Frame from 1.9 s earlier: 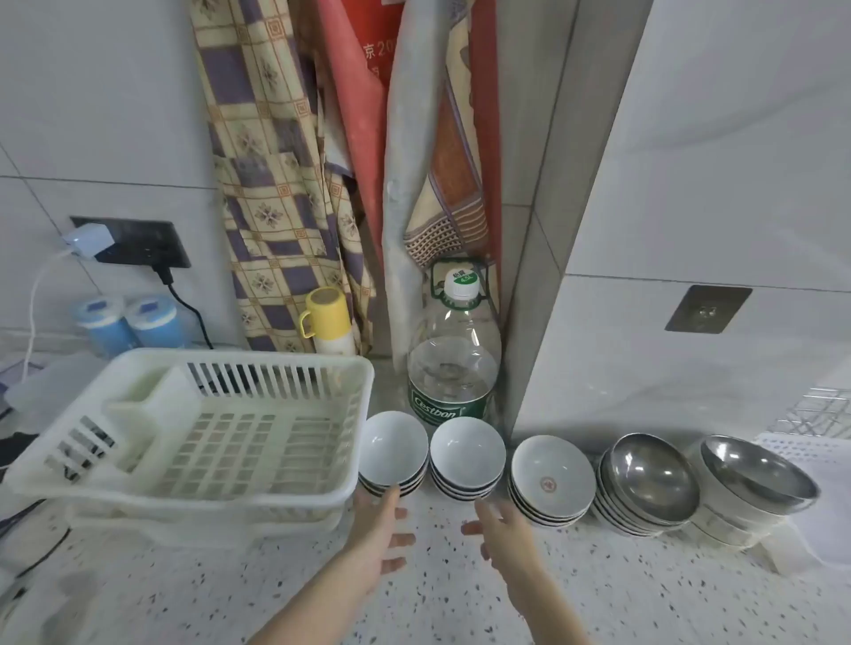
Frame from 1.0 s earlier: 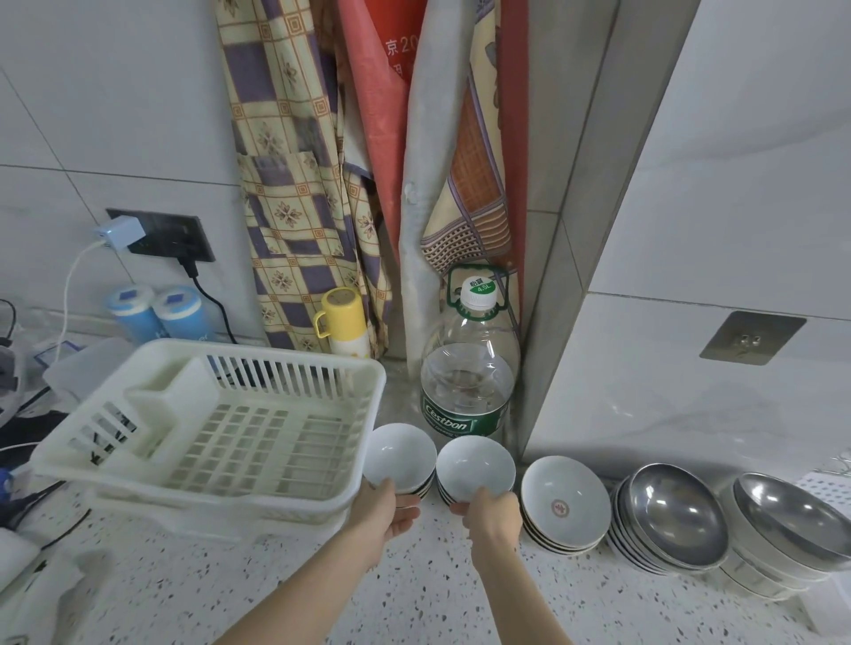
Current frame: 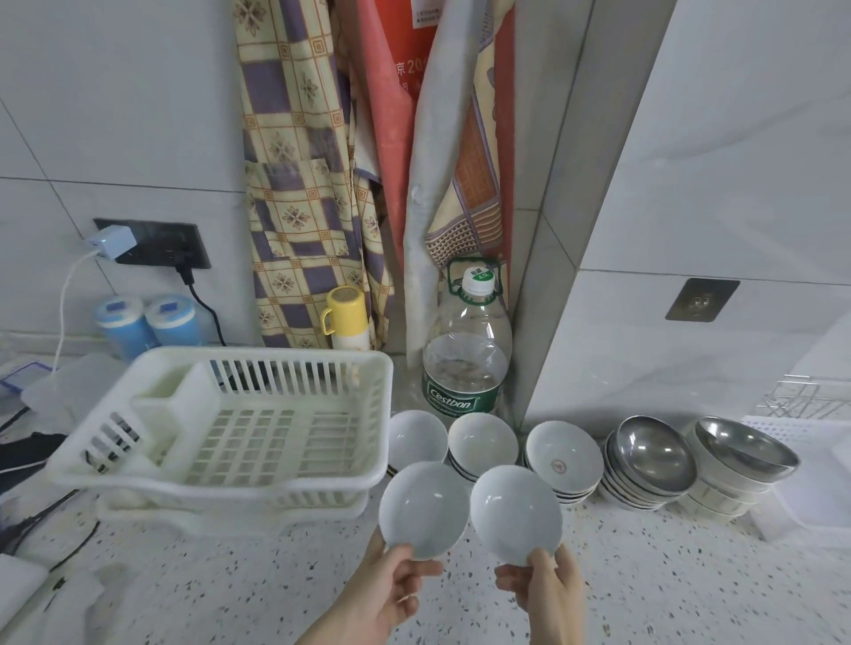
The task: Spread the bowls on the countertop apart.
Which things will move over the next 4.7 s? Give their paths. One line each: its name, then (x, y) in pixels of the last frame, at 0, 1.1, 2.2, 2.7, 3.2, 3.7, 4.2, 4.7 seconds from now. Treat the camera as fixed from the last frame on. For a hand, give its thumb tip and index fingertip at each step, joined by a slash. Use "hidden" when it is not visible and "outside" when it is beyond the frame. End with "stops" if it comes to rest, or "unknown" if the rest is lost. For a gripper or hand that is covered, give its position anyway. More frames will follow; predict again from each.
white ceramic bowl: (424, 509) (403, 529) (401, 531) (400, 532) (407, 525) stops
white ceramic bowl: (516, 513) (487, 529) stops
left hand: (411, 548)/(407, 512) (389, 552)/(385, 534) (394, 553)/(387, 538) (395, 559)/(369, 548) (407, 516)/(404, 517) (406, 463)/(395, 447) (406, 468)/(403, 443) (407, 471)/(410, 454)
right hand: (531, 561)/(520, 537) (512, 563)/(502, 536) (512, 566)/(503, 535) (518, 567)/(505, 538) (521, 509)/(519, 505) (493, 465)/(490, 476) (497, 472)/(492, 464) (505, 483)/(498, 460)

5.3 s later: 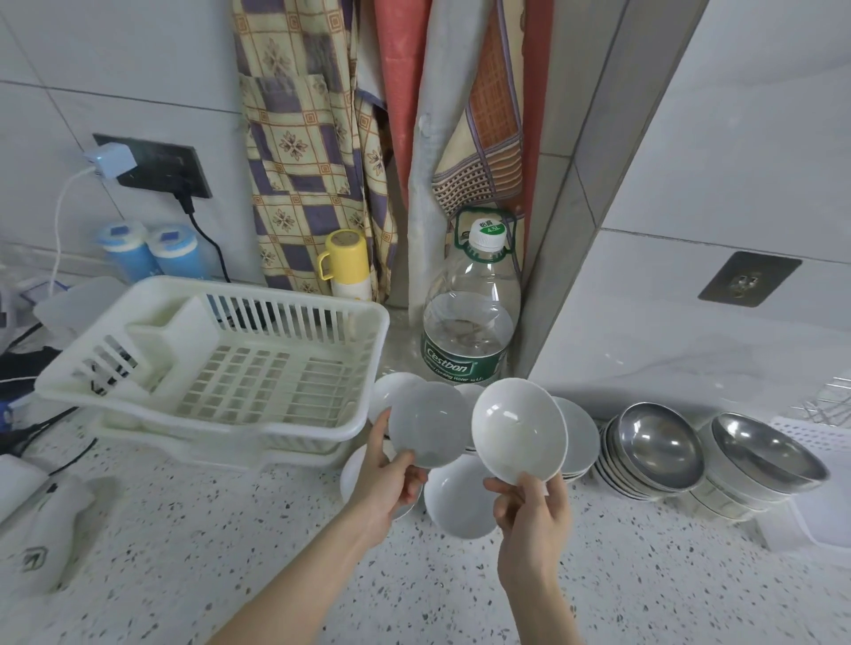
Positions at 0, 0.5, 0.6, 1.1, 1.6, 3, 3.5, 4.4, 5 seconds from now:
grayish white ceramic bowl: (431, 424) (315, 513) (276, 520) (186, 516) (199, 495) (208, 489) (208, 487) stops
cream ceramic bowl: (519, 430) (416, 480) (380, 488) (298, 518) (292, 515) (288, 505) (290, 506) (279, 501) (279, 501)
left hand: (411, 458)/(398, 405) (281, 550)/(276, 493) (239, 558)/(238, 501) (142, 557)/(149, 493) (160, 525)/(174, 468) (177, 512)/(180, 462) (178, 509)/(179, 462) (366, 461)/(375, 463) (407, 414)/(374, 405)
right hand: (517, 480)/(514, 455) (413, 537)/(415, 505) (376, 545)/(378, 519) (284, 572)/(302, 540) (280, 567)/(299, 533) (266, 547)/(300, 517) (267, 551)/(305, 519) (493, 455)/(487, 458) (489, 437)/(485, 450)

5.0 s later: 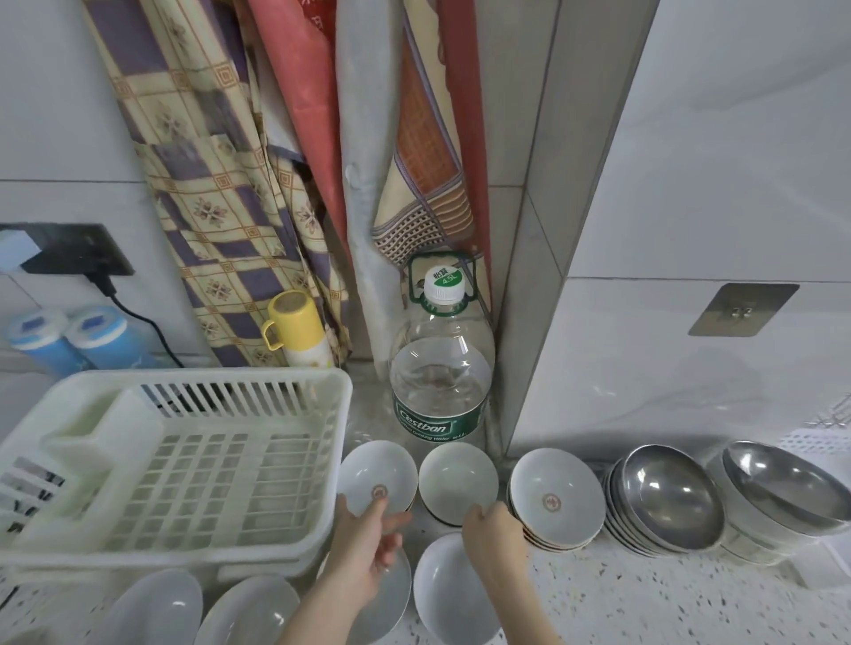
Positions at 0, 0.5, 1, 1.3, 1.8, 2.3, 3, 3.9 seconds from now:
white bowl with red emblem: (378, 477) (378, 477) (378, 477) (378, 480) (376, 482) (388, 469) (380, 545) outside
pale greenish ceramic bowl: (459, 480) (458, 480) (459, 482) (459, 480) (458, 482) (470, 476) (505, 532) outside
left hand: (384, 496)/(347, 486) (386, 486)/(348, 476) (371, 522)/(373, 522) (375, 510)/(375, 508) (370, 523)/(370, 493) (378, 506)/(364, 466) (362, 592)/(349, 528) outside
right hand: (481, 507)/(478, 522) (477, 510)/(486, 514) (482, 511)/(490, 504) (485, 506)/(491, 499) (484, 514)/(492, 488) (497, 517)/(505, 488) (536, 590)/(543, 552) outside

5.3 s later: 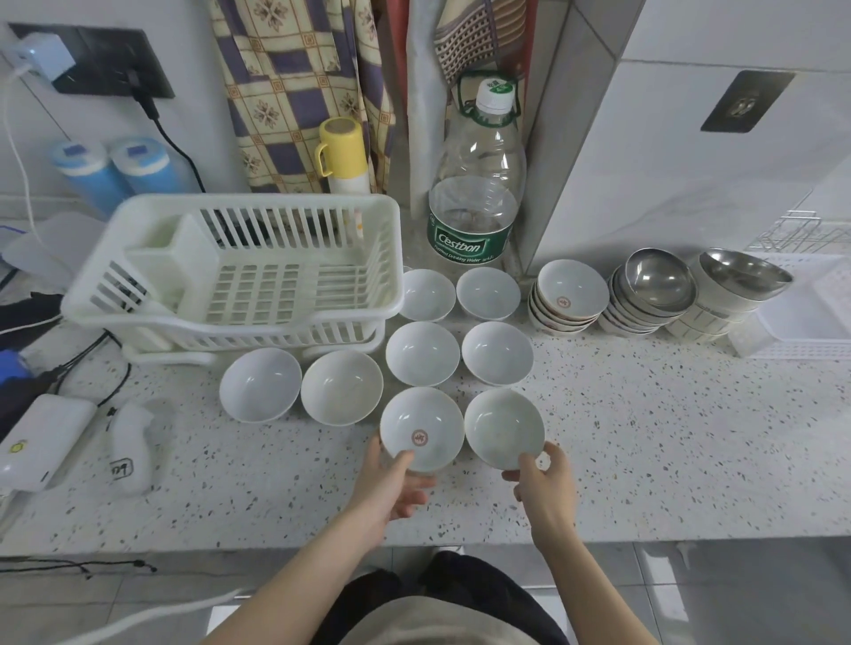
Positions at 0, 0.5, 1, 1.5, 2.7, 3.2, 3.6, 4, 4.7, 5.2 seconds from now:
brown-rimmed bowl with red emblem: (572, 289) (572, 289) (572, 289) (572, 289) (572, 290) (574, 288) (576, 287) (565, 282) (522, 300) (526, 303)
white ceramic bowl: hidden hidden hidden hidden hidden hidden hidden (594, 293) (571, 294) (578, 294)
left hand: (415, 449)/(396, 429) (399, 456)/(381, 421) (397, 454)/(384, 426) (420, 437)/(413, 446) (550, 305)/(534, 276) (541, 301)/(542, 270) (546, 294)/(544, 268) (538, 302)/(532, 275) (498, 329)/(491, 296) (500, 331)/(498, 297)
right hand: (525, 455)/(535, 439) (520, 460)/(532, 440) (513, 467)/(528, 442) (549, 440)/(557, 427) (608, 335)/(597, 330) (609, 335)/(597, 330) (610, 332)/(598, 329) (606, 315)/(592, 320) (590, 323)/(581, 317) (589, 326)/(582, 314)

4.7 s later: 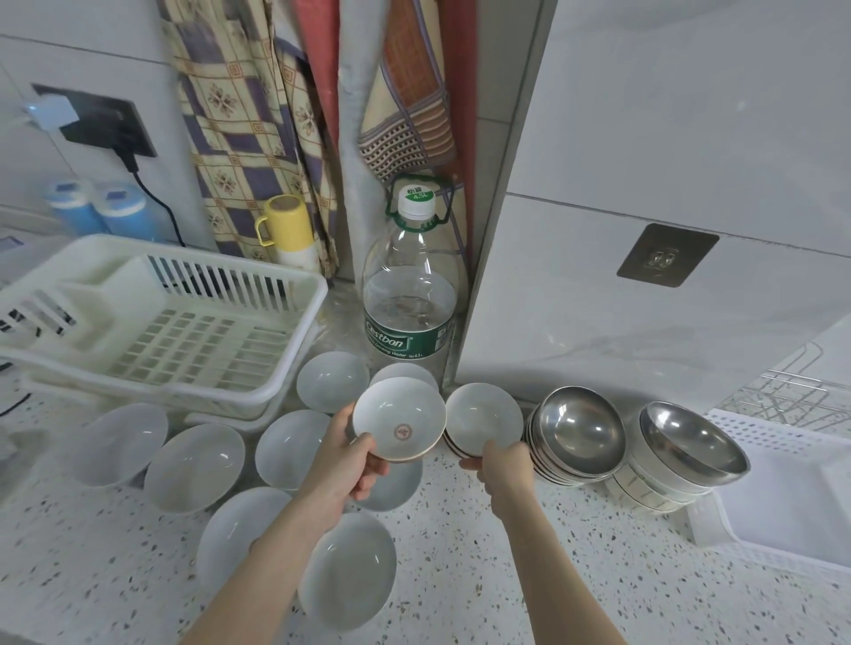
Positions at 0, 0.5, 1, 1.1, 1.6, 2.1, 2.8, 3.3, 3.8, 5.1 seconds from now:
brown-rimmed bowl with red emblem: (399, 419) (400, 423) (388, 420) (386, 422) (389, 433) (378, 452) (374, 460) (386, 490) (435, 599) (443, 618)
white ceramic bowl: (483, 419) (485, 421) (489, 428) (495, 438) (489, 536) (473, 522) (466, 511) stops
left hand: (368, 445)/(375, 405) (369, 448)/(378, 408) (361, 448)/(364, 405) (360, 450)/(362, 404) (365, 466)/(366, 420) (352, 485)/(359, 441) (348, 494)/(354, 450) (355, 523)/(365, 470) (393, 604)/(405, 540) outside/(418, 556)
right hand: (495, 459)/(494, 446) (489, 463)/(493, 444) (491, 476)/(507, 435) (495, 490)/(510, 446) (503, 588)/(511, 533) (489, 570)/(492, 521) (472, 550)/(485, 513) (488, 549)/(496, 551) (475, 638)/(462, 617) outside

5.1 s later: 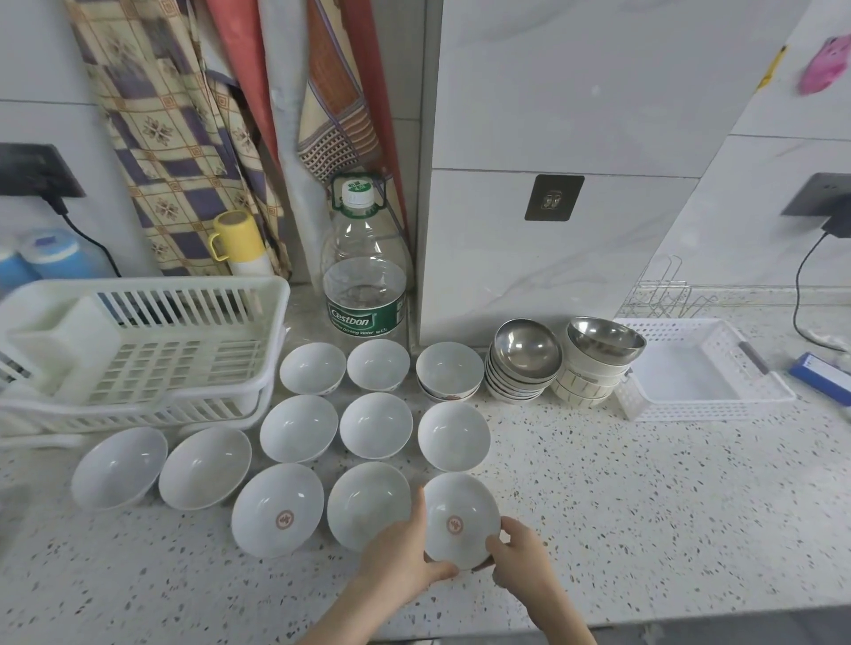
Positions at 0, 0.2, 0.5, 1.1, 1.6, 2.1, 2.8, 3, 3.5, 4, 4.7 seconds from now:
white bowl with red outer pattern: (449, 368) (449, 368) (449, 368) (453, 362) (451, 361) (438, 354) (421, 393) (411, 403) (408, 437) (473, 495) (569, 492)
stainless steel bowl: (527, 350) (527, 350) (527, 350) (527, 350) (527, 351) (537, 336) (538, 441) (529, 437) stops
left hand: (457, 566)/(426, 476) (453, 563)/(431, 486) (440, 467)/(413, 438) (432, 383)/(425, 375) (419, 375)/(423, 348) (407, 385)/(404, 353) (398, 429)/(400, 397) (388, 440)/(390, 403) (383, 470)/(383, 428) (432, 516)/(440, 463) (569, 530)/(542, 466)
right hand: (496, 545)/(476, 534) (493, 537)/(482, 529) (528, 476)/(530, 485) (544, 382)/(543, 388) (536, 376)/(551, 374) (550, 366)/(568, 341) (555, 470)/(570, 444) (549, 464)/(563, 438) (531, 469)/(571, 459) (530, 495)/(515, 496) (596, 509)/(574, 490)

